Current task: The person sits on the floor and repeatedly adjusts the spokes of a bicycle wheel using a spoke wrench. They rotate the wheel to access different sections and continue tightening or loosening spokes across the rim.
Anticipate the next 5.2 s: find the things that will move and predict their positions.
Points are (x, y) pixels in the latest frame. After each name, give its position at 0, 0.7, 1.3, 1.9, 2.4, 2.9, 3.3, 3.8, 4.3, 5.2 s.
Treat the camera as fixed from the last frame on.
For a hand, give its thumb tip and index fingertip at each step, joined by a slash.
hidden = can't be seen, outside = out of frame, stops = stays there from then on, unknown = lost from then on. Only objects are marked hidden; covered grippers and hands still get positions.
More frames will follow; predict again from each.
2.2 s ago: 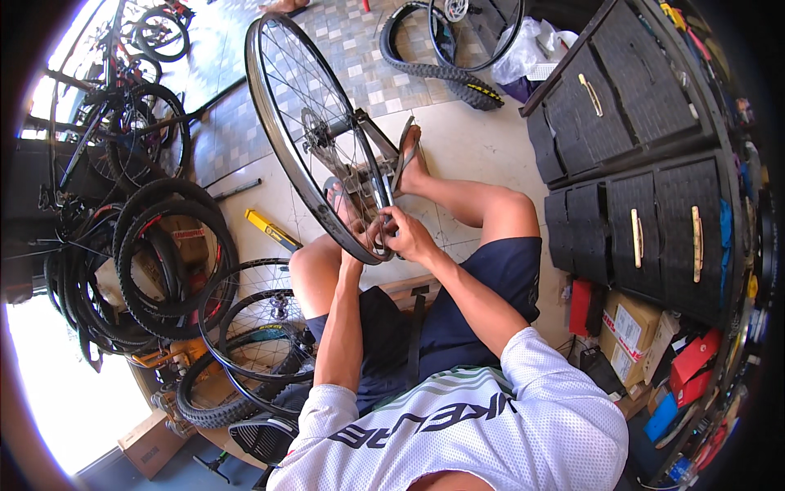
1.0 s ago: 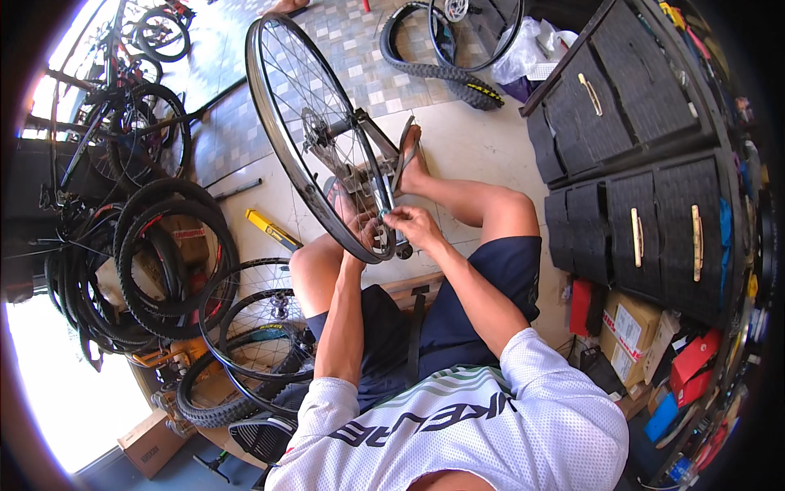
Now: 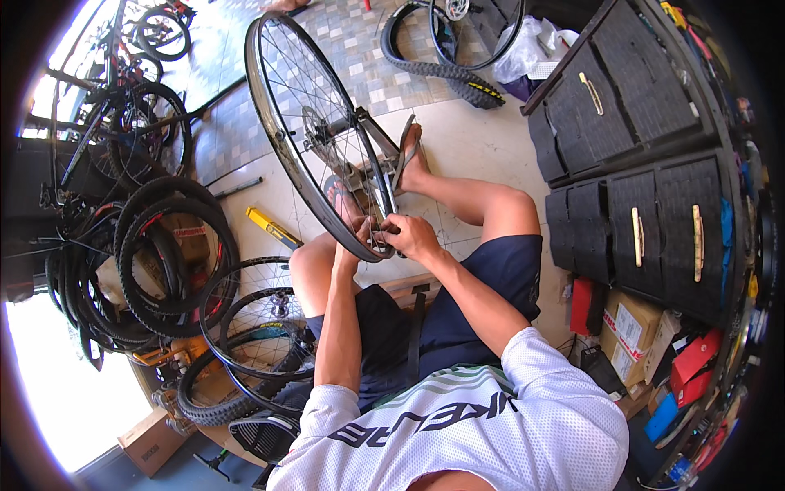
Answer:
small spoke wrench: (380, 228) (384, 221) (385, 222) (383, 221) (376, 225) (389, 213) (389, 224) (383, 222) (388, 221) (388, 217)
left hand: (370, 217)/(371, 220) (383, 217)/(381, 225) (380, 218)/(375, 226) (388, 220)/(377, 225) (366, 215)/(359, 223) (379, 209)/(380, 207) (378, 212)/(376, 212) (376, 215)/(375, 216) (383, 214)/(376, 221) (380, 214)/(371, 215)
right hand: (375, 236)/(386, 228) (383, 232)/(381, 207) (382, 235)/(381, 211) (381, 231)/(382, 204) (372, 236)/(372, 211) (391, 214)/(393, 215) (389, 223)/(398, 224) (379, 232)/(389, 224) (381, 236)/(385, 211) (386, 230)/(384, 205)

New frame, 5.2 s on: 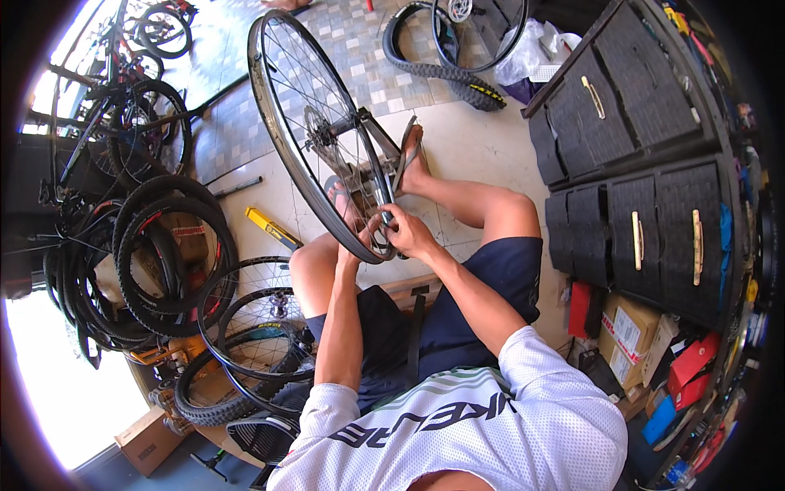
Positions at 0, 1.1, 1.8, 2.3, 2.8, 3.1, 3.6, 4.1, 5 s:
small spoke wrench: (386, 218) (380, 223) (387, 223) (387, 208) (383, 224) (379, 232) (383, 222) stops
right hand: (384, 232)/(383, 207) (380, 239)/(377, 212) (386, 229)/(387, 223) (389, 210)/(395, 213) (381, 228)/(392, 226) (377, 237)/(392, 230) (384, 226)/(385, 215) (385, 227)/(386, 218) (382, 235)/(383, 209)

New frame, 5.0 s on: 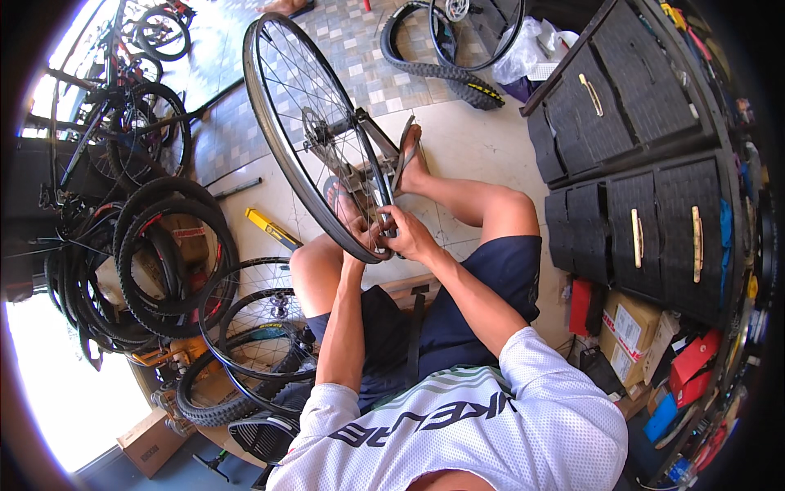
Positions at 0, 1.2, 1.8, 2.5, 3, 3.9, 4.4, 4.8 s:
black spoked bicycle wheel without tire: (319, 136) (311, 139) (318, 138) (318, 137) (325, 136) (335, 130) (349, 122) (350, 124)
small spoke wrench: (384, 222) (379, 224) (396, 210) (381, 218) (385, 222) stops
left hand: (383, 222)/(373, 223) (367, 214)/(365, 226) (363, 212)/(362, 206) (374, 213)/(373, 214) (377, 213)/(376, 217) (385, 218)/(378, 222) stops
right hand: (381, 235)/(382, 209) (376, 235)/(374, 212) (396, 214)/(402, 214) (382, 221)/(387, 221) (389, 228)/(389, 217) (386, 232)/(385, 210) (388, 231)/(383, 205) (388, 232)/(386, 204)

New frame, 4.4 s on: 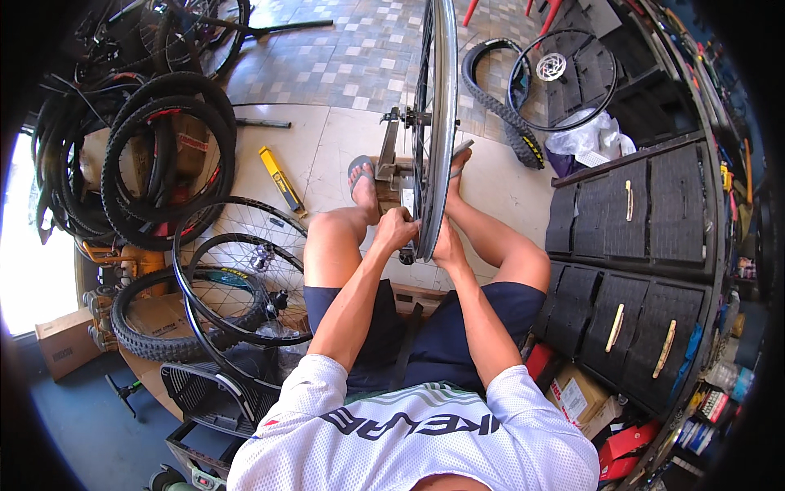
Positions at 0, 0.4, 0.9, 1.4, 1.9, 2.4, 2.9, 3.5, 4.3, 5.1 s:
black spoked bicycle wheel without tire: (433, 119) (434, 121) (417, 120) (404, 116) (407, 118) (399, 115) stops
left hand: (419, 223)/(408, 223) (419, 221)/(409, 222) (424, 221)/(419, 221) (416, 216)/(408, 222) (421, 215)/(404, 219) (406, 200)/(407, 206) (409, 214)/(408, 213) (407, 212)/(403, 215) (409, 215)/(404, 218) (417, 222)/(404, 222)
right hand: (420, 234)/(427, 208) (419, 234)/(428, 208) (417, 233)/(430, 212) (416, 232)/(427, 210) (421, 231)/(431, 214) (412, 229)/(415, 222) (421, 225)/(429, 228) (410, 232)/(421, 226) (413, 237)/(419, 218) (414, 232)/(426, 205)

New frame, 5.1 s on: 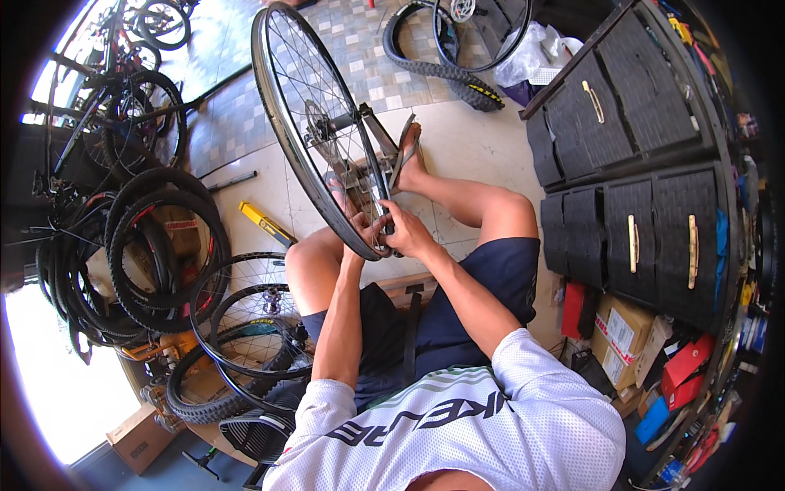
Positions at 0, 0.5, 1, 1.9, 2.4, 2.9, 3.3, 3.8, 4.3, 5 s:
left hand: (384, 218)/(374, 223) (387, 212)/(375, 218) (387, 214)/(366, 200) (354, 198)/(365, 201) (373, 206)/(375, 208) (374, 209)/(373, 210) (376, 210)/(373, 211) (376, 207)/(372, 208) (375, 207)/(373, 209) (387, 217)/(372, 197)
right hand: (383, 229)/(382, 200) (380, 229)/(382, 195) (384, 227)/(384, 195) (381, 228)/(375, 221) (395, 213)/(401, 213) (379, 226)/(387, 217) (388, 221)/(388, 211) (386, 223)/(388, 211) (381, 229)/(386, 212) (384, 229)/(386, 202)

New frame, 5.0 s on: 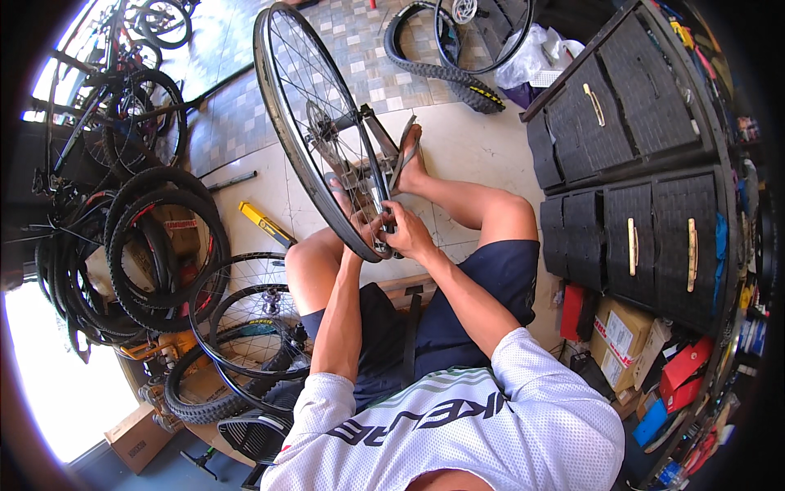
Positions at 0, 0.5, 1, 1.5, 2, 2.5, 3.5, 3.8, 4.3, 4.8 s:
left hand: (385, 218)/(371, 198) (386, 216)/(370, 206) (366, 207)/(366, 201) (373, 213)/(372, 212) (380, 218)/(370, 224) (381, 221)/(368, 218) (382, 215)/(362, 203) (384, 217)/(367, 215) (386, 214)/(347, 188) (384, 214)/(370, 219)
right hand: (382, 230)/(385, 203) (377, 233)/(385, 197) (380, 228)/(378, 226) (389, 222)/(395, 218) (383, 232)/(385, 221) (382, 233)/(381, 206) (379, 232)/(380, 199) (382, 231)/(384, 197) stops

